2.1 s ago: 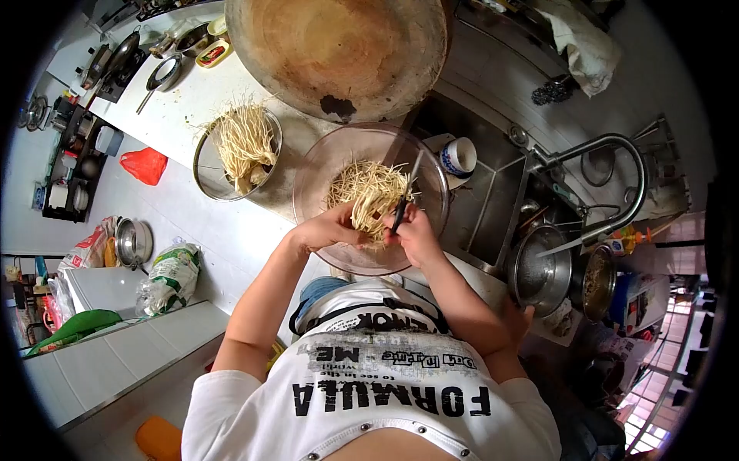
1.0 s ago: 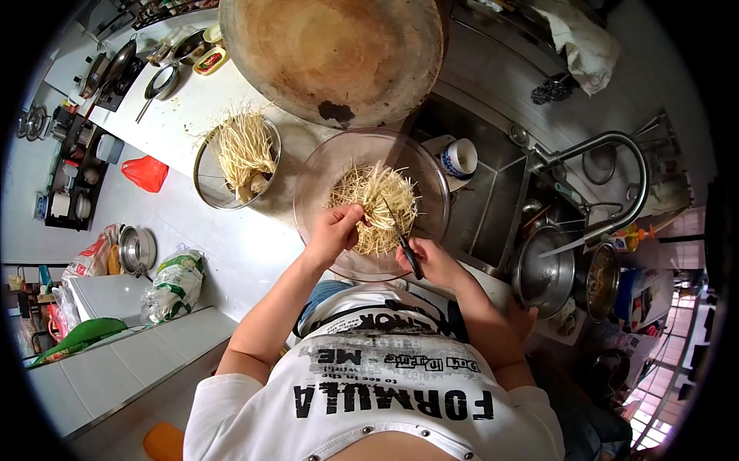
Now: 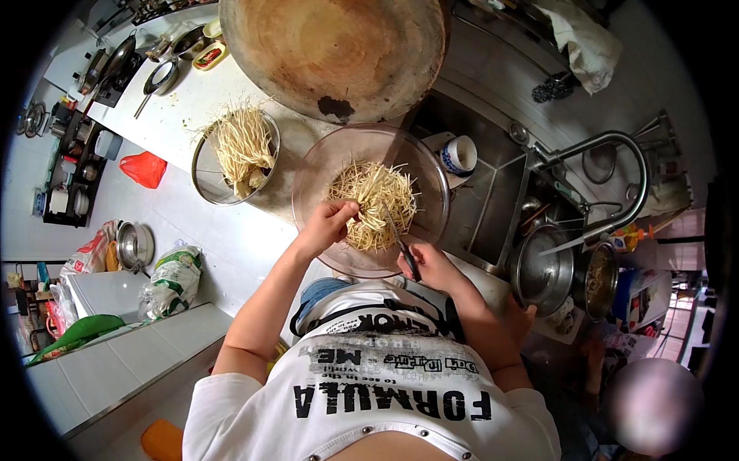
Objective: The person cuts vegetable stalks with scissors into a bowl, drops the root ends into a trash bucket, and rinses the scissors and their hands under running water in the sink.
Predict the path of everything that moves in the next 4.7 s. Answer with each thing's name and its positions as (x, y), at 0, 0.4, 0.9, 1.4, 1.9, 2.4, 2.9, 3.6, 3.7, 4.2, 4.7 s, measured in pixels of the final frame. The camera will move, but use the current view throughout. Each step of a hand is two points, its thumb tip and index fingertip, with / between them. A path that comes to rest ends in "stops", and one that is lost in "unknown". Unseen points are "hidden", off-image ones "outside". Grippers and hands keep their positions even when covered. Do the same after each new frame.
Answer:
black-handled scissors: (403, 244) (404, 242) (403, 243) (406, 238) (394, 240) (393, 239) (392, 244) (394, 241) (394, 239) (399, 234) (416, 234)
bunch of pale vegetable stalks: (369, 210) (388, 213) (386, 212) (372, 205) (364, 211) (366, 207) (367, 206) (372, 208) (371, 209) (365, 213) (345, 236)
left hand: (356, 203)/(359, 221) (369, 230)/(370, 221) (364, 225)/(369, 216) (362, 210)/(359, 206) (357, 200)/(365, 209) (361, 203)/(369, 209) (366, 208)/(368, 213) (371, 210)/(373, 221) (372, 210)/(374, 223) (360, 206)/(376, 210) (335, 229)/(349, 240)
right hand: (398, 261)/(403, 266) (402, 259)/(406, 260) (397, 258)/(413, 265) (399, 251)/(404, 260) (386, 249)/(393, 256) (387, 253)/(388, 257) (387, 255)/(391, 270) (384, 248)/(380, 251) (384, 246)/(380, 251) (392, 244)/(391, 259) (411, 248)/(413, 254)

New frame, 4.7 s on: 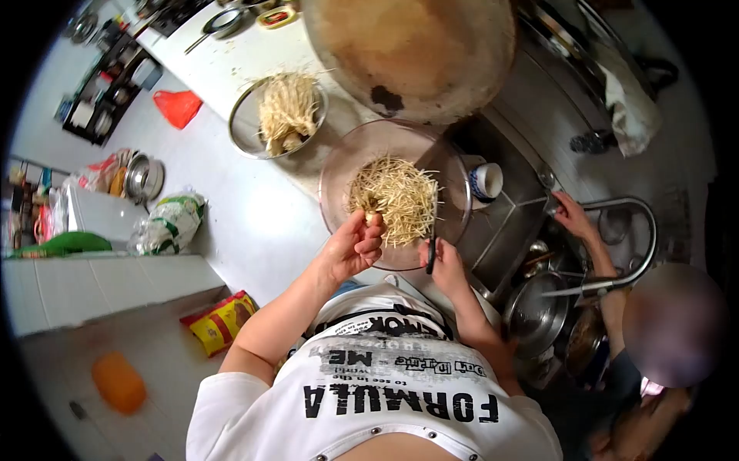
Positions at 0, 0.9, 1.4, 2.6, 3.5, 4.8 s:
black-handled scissors: (433, 236) (411, 214) (429, 201) (464, 232) (431, 199) (482, 217)
bunch of pale vegetable stalks: (371, 216) (253, 381) hidden hidden hidden hidden
bunch of pale vegetable stalks: (289, 107) (289, 107) (289, 107) (292, 107) (402, 200) (413, 197)
left hand: (362, 206)/(373, 220) (259, 383)/(266, 386) (258, 376)/(261, 380) (305, 94)/(306, 81) (423, 197)/(420, 212) (432, 222)/(418, 203)
right hand: (425, 248)/(425, 254) (406, 229)/(407, 233) (418, 217)/(422, 219) (440, 239)/(444, 237) (407, 220)/(421, 202) (456, 215)/(465, 213)

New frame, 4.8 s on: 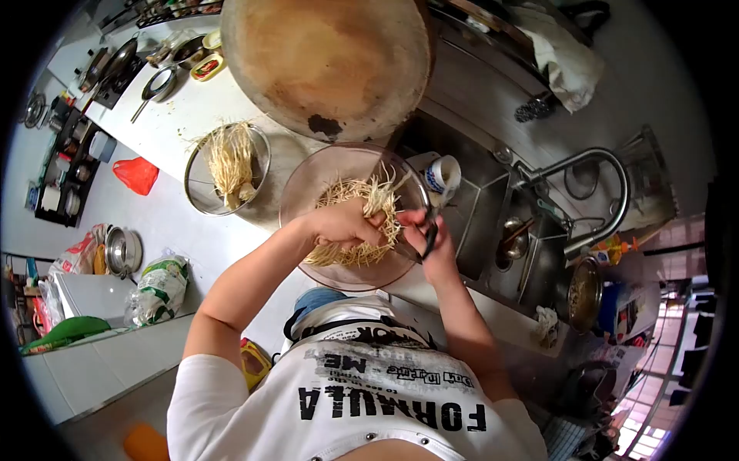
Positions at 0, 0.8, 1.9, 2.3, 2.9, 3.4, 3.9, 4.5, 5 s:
black-handled scissors: (434, 221) (448, 210) (387, 217) (392, 202) (390, 191) (395, 249) (382, 244) (378, 239) (397, 235)
bunch of pale vegetable stalks: (365, 219) (375, 210) (355, 214) (368, 200) (356, 202) (328, 196) (320, 225) (331, 228) (347, 222)
left hand: (385, 241)/(367, 228) (372, 205)/(371, 219) (366, 181)/(372, 194) (357, 226)/(361, 200) (366, 236)/(368, 227) (352, 196)/(355, 195) (340, 210)/(337, 221) (360, 220)/(357, 239) (371, 215)/(368, 219)
right hand: (408, 227)/(417, 223) (430, 215)/(428, 212) (356, 237)/(364, 216) (360, 209)/(367, 206) (375, 207)/(382, 200) (394, 273)/(392, 266) (378, 269)/(378, 256) (377, 256)/(377, 256) (386, 246)/(387, 252)

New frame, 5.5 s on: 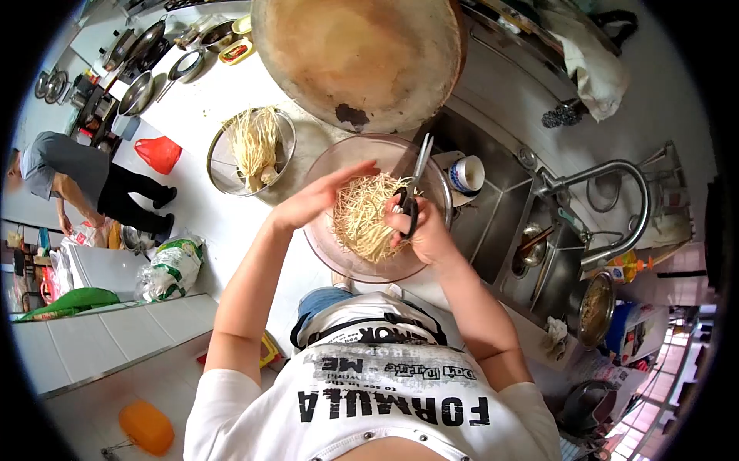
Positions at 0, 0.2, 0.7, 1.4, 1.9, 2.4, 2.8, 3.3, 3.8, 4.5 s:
black-handled scissors: (413, 190) (418, 171) (434, 207) (400, 245) (404, 244) (407, 241) (418, 238) (409, 231) (393, 212) (407, 180)
bunch of pale vegetable stalks: (372, 216) (368, 234) (361, 212) (370, 232) (363, 232) (363, 228) (357, 225) (360, 237) (373, 232) (374, 224)
left hand: (331, 199)/(375, 162) (336, 228)/(375, 228) (372, 242)/(382, 225) (381, 235)/(366, 257) (377, 219)/(365, 242) (377, 220)/(367, 239) (366, 211)/(361, 237) (377, 234)/(366, 256) (384, 251)/(391, 235) (367, 263)/(379, 240)
right hand: (387, 217)/(388, 210) (396, 194)/(396, 188) (421, 214)/(422, 212) (398, 266)/(402, 262) (396, 252)/(408, 262) (401, 249)/(408, 264) (415, 254)/(416, 258) (403, 245)/(410, 255) (379, 218)/(378, 210) (385, 196)/(389, 194)

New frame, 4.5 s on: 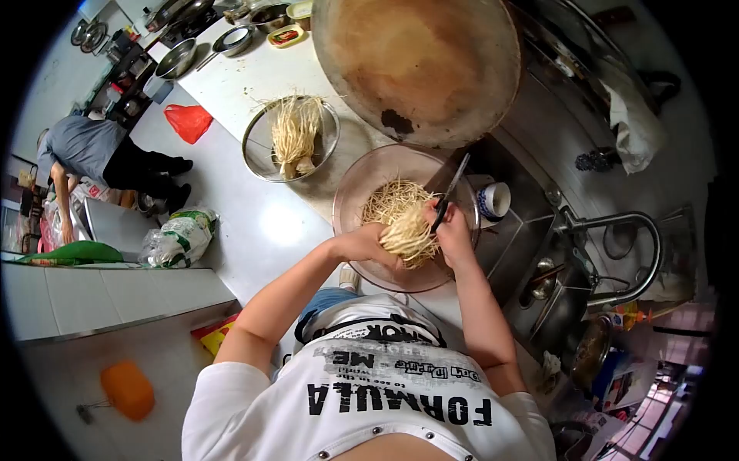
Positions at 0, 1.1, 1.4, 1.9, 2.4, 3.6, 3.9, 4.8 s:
black-handled scissors: (447, 198) (436, 266) (440, 265) (433, 262) (434, 262) (425, 251) stops
left hand: (396, 272)/(409, 251) (404, 255)/(410, 235) (404, 251)/(408, 233) (410, 265)/(417, 257) (420, 258)/(418, 249) (396, 255)/(393, 254) (396, 249)/(393, 250) (390, 242)/(383, 238)
right hand: (424, 209)/(427, 208) (427, 285)/(443, 277) (434, 285)/(441, 273) (426, 283)/(437, 274) (424, 279)/(433, 280) (417, 266)/(428, 277) (417, 262)/(429, 273) (412, 259)/(423, 266)

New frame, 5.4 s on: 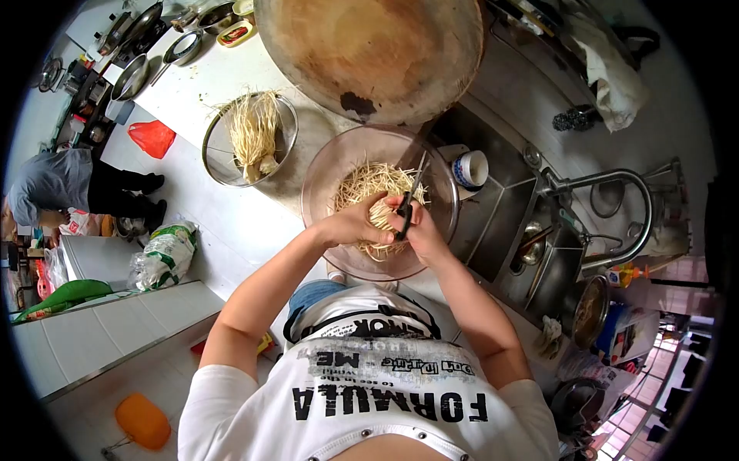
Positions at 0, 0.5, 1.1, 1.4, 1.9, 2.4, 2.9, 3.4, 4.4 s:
black-handled scissors: (410, 199) (429, 182) (402, 249) (403, 248) (400, 242) (406, 240) (405, 247) (409, 250) (417, 235)
bunch of pale vegetable stalks: (385, 216) (387, 214) (376, 195) (379, 197) (382, 209) (377, 207) (378, 206) (384, 215) (381, 212)
left hand: (392, 240)/(387, 195) (369, 229)/(376, 234) (358, 210)/(363, 220) (367, 217)/(364, 227) (370, 225)/(361, 227) (363, 217)/(357, 215) (363, 219)/(360, 213) (367, 230)/(367, 219) (365, 217)/(363, 211)
right hand: (392, 214)/(392, 208) (410, 195)/(414, 189) (392, 268)/(412, 265) (392, 266)/(410, 264) (390, 257)/(404, 259) (396, 252)/(401, 261) (395, 262)/(412, 269) (398, 264)/(423, 272) (407, 246)/(413, 260)

